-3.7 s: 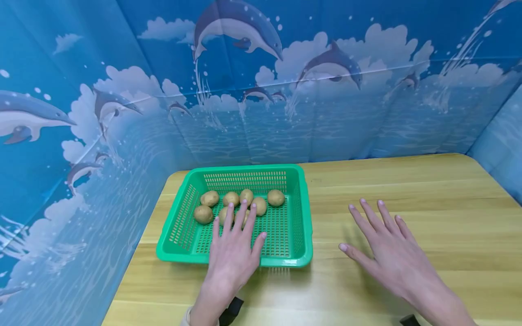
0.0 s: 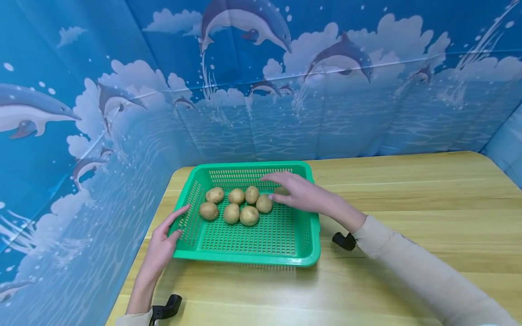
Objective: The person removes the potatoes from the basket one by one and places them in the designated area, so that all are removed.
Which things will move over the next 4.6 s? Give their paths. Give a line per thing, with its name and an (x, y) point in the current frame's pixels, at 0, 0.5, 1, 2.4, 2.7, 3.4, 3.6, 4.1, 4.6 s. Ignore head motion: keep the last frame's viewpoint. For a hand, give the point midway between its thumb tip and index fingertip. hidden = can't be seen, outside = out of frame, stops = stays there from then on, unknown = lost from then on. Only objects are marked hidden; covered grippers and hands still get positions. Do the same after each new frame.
round potato: (281, 192) (281, 192) (282, 196) (273, 198) (272, 198) (264, 194) (262, 192) (262, 191) (279, 192)
right hand: (272, 189) (272, 187) (274, 191) (278, 201) (276, 201) (268, 196) (266, 194) (266, 193) (283, 190)

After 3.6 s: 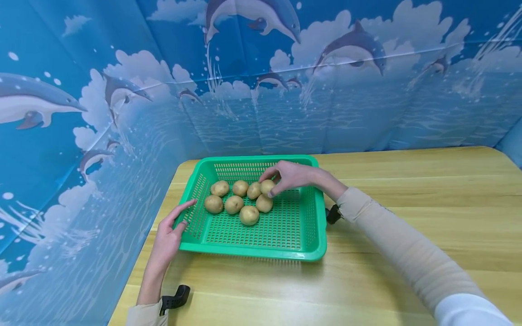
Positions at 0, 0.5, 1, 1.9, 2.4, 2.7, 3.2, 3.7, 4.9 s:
round potato: (268, 187) (268, 186) (285, 187) (330, 189) (344, 189) stops
right hand: (272, 189) (272, 188) (290, 185) (336, 187) (350, 189) (349, 192) (350, 193) stops

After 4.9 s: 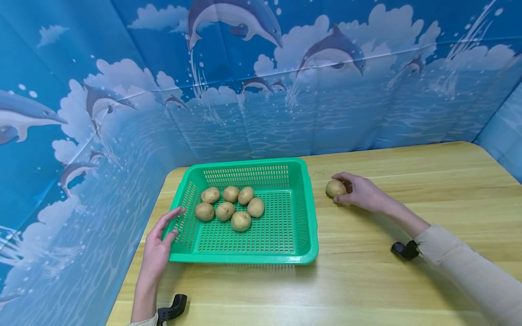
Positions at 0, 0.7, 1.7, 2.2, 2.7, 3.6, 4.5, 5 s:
right hand: (341, 188) (340, 178) (298, 195) (277, 207) (266, 207) (262, 204) (267, 215) (269, 218)

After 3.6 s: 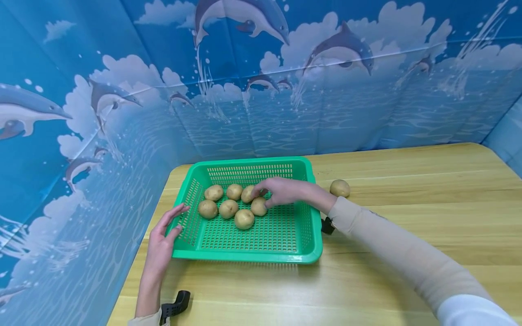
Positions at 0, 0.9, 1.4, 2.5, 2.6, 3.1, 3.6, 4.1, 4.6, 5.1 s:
oval potato: (259, 206) (262, 212) (263, 214) (260, 215) (260, 214) (255, 206) (251, 198) (251, 187) (254, 185) (272, 175)
right hand: (265, 203) (271, 214) (272, 217) (270, 217) (269, 216) (264, 209) (260, 200) (258, 190) (259, 186) (277, 179)

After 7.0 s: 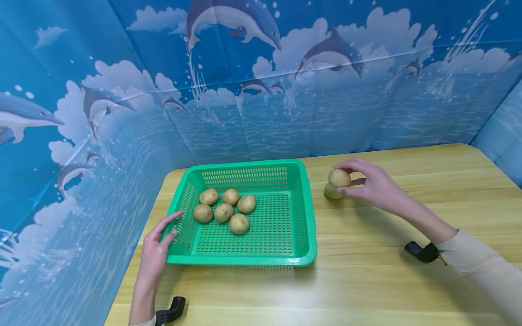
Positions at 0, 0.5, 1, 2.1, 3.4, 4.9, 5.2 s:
oval potato: (339, 178) (351, 183) (357, 187) stops
right hand: (344, 180) (355, 185) (362, 189) (364, 190) (355, 186) (283, 199) (270, 202)

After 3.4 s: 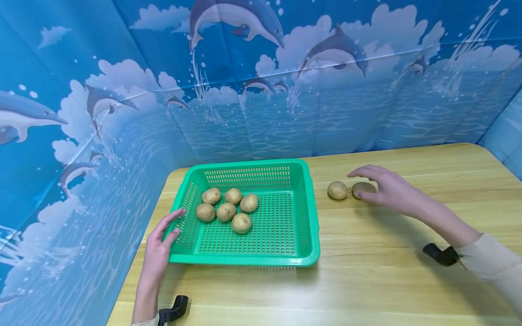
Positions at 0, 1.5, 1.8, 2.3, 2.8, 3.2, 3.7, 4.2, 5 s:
right hand: (359, 185) (286, 198) (273, 201) (263, 203) (257, 205) (255, 205) (258, 210) (261, 211) (258, 205)

